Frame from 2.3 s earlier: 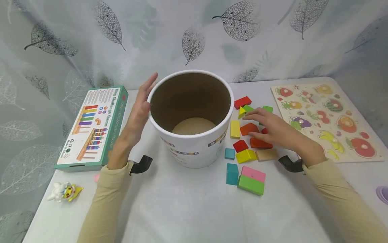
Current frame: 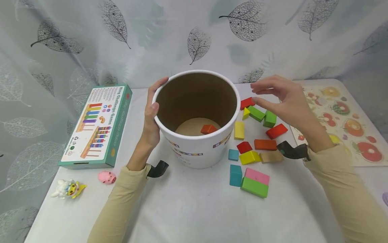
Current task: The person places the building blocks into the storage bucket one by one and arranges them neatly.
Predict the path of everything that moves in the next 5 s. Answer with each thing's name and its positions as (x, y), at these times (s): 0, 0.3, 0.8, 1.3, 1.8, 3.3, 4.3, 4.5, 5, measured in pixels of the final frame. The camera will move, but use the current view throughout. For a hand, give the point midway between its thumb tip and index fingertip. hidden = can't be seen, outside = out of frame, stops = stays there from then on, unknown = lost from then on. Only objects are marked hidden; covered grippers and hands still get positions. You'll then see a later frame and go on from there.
small yellow triangular block: (246, 113) (246, 113) (243, 117) (257, 86) (217, 82) hidden hidden hidden hidden
chunky yellow block: (250, 157) (250, 157) (250, 157) (250, 157) (250, 157) (249, 158) (272, 93) (245, 74) (212, 87)
right hand: (255, 93) (250, 107) (242, 117) (259, 86) (223, 79) (252, 159) (277, 98) (251, 80) (219, 89)

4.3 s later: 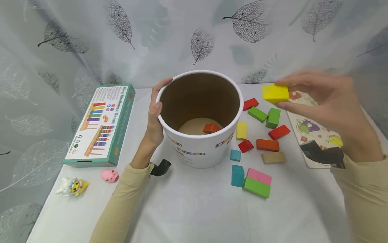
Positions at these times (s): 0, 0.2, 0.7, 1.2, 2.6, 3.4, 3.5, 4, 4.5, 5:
chunky yellow block: (275, 93) (249, 74) (215, 87) hidden hidden hidden hidden hidden hidden hidden
long orange block: (267, 144) (267, 144) (267, 144) (267, 144) (268, 136) (225, 84) (222, 84) hidden hidden hidden
right hand: (280, 98) (255, 80) (222, 89) (242, 90) (265, 137) (227, 84) (224, 85) (228, 83) (270, 90) (274, 117)

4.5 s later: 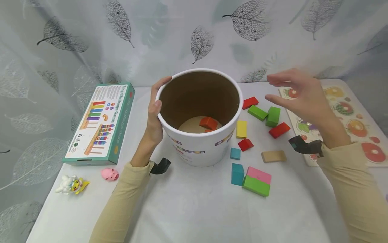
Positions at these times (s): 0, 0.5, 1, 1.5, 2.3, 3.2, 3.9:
thick green block: (273, 116) (274, 116) (274, 115) (275, 73) (215, 106) (196, 131) (196, 131)
right hand: (270, 88) (274, 115) (275, 114) (277, 77) (226, 86) (277, 118) (269, 134)

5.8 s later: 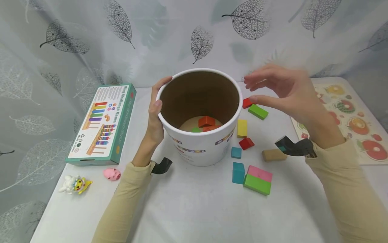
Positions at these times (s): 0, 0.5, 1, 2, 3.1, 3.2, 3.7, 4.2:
small red block: (246, 143) (246, 143) (250, 145) (247, 83) hidden hidden hidden hidden
right hand: (252, 93) (247, 139) (249, 147) (250, 90) (257, 79) (263, 84) (247, 124) (241, 130)

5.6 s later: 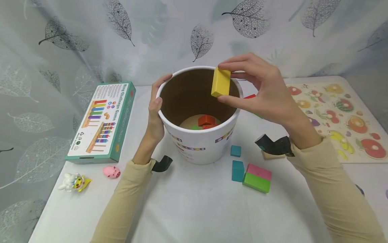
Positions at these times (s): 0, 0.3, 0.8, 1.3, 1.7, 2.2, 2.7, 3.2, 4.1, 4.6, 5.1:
flat yellow rectangular block: (221, 82) (213, 122) hidden hidden hidden hidden hidden hidden hidden hidden hidden
pink rectangular block: (259, 172) (259, 172) (259, 172) (257, 170) (258, 170) (257, 160) (269, 117) (229, 78) (208, 122) stops
right hand: (224, 86) (222, 89) (249, 116) (258, 167) (254, 172) (254, 163) (270, 121) (235, 82) (249, 109) (240, 151) (239, 152)

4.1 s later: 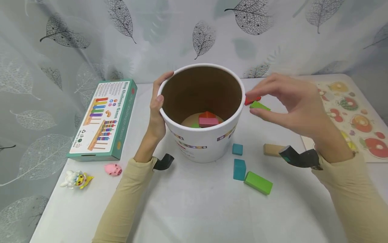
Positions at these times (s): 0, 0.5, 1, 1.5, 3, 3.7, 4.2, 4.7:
small teal cube: (238, 149) (238, 149) (240, 150) (266, 91) hidden hidden hidden hidden
teal wedge block: (239, 169) (239, 169) (239, 169) (239, 169) (239, 169) (240, 170) (246, 156) (246, 156)
right hand: (252, 108) (242, 150) (240, 151) (269, 96) (257, 149) (237, 170) (249, 157) (248, 158)

